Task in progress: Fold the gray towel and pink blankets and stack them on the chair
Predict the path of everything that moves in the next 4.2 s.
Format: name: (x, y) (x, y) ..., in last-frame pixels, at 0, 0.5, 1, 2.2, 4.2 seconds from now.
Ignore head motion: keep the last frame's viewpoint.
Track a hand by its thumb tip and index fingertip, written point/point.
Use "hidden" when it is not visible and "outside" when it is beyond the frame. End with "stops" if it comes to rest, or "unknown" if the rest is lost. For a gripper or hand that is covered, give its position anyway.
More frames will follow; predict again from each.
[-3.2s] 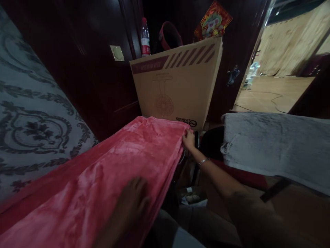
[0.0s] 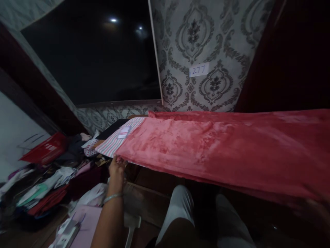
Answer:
light pink plush blanket: hidden (230, 152) (255, 151) (268, 154) (260, 146)

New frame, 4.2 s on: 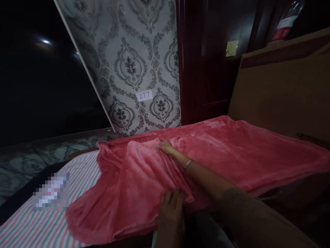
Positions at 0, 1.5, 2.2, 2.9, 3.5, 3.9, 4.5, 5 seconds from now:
light pink plush blanket: (206, 162) (193, 157) (180, 159) (180, 166) (180, 165) (173, 163) (170, 160) (170, 158)
darker pink plush blanket: (101, 193) (101, 193) (101, 193) (105, 193) (97, 203) (102, 199) (106, 193) (110, 188)
left hand: (173, 205)/(183, 194) (128, 233)/(124, 210) (117, 241)/(120, 215) (65, 211)/(65, 214) outside (49, 234)/(46, 239) (82, 179)/(82, 176) (86, 169)/(85, 171)

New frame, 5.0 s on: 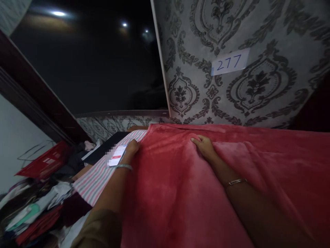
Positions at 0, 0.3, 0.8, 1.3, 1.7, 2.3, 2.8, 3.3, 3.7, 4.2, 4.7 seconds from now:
light pink plush blanket: (266, 186) (270, 187) (265, 183) (269, 185) (260, 182) (252, 183) (253, 182) (258, 191) (318, 233) (300, 206) (298, 204)
darker pink plush blanket: (157, 176) (163, 171) (163, 161) (165, 162) (165, 162) (147, 182) (132, 180) stops
left hand: (139, 143)/(138, 145) (146, 135)/(145, 136) (153, 130)/(154, 127) (157, 131)/(157, 129) (137, 170)/(139, 160) (97, 199)/(97, 203) (134, 247)/(136, 221) outside/(175, 231) outside/(179, 230) (135, 246)/(146, 224) (133, 233)/(140, 216)
right hand: (191, 138)/(194, 142) (191, 138)/(194, 142) (190, 138)/(194, 142) (190, 138)/(193, 143) (190, 140)/(192, 144) (190, 141)/(191, 144) (190, 141)/(192, 145) (190, 141)/(192, 144) (191, 138)/(195, 142) (180, 118)/(180, 121) (172, 139)/(173, 137)

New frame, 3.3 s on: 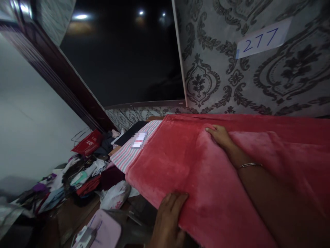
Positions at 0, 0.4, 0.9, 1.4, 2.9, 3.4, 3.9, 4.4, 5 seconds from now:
light pink plush blanket: (273, 176) outside (311, 185) (317, 189) outside outside outside outside outside
left hand: (183, 222)/(186, 194) (184, 210)/(189, 192) (156, 196)/(163, 185) (154, 192)/(158, 182) (162, 189)/(158, 169) (155, 192)/(156, 169) (238, 223)/(241, 198) (236, 229)/(243, 203) (208, 139)/(204, 130)
right hand: (205, 129)/(207, 131) (207, 126)/(211, 129) (197, 106)/(196, 109) (188, 127)/(188, 125) (246, 209)/(263, 228) (245, 220)/(270, 244) (238, 146)/(238, 151) (248, 143)/(242, 132) (221, 150)/(225, 139)

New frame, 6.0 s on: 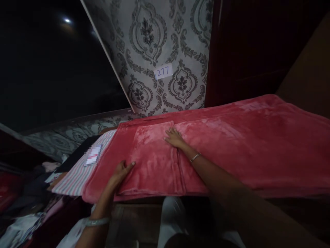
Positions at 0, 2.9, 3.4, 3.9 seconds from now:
right hand: (164, 139)/(165, 132) (169, 165)/(166, 158) (157, 169)/(156, 162) (174, 168)/(168, 161)

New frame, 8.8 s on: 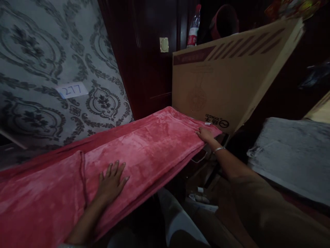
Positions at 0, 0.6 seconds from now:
left hand: (125, 176)/(123, 164) (161, 163)/(163, 152)

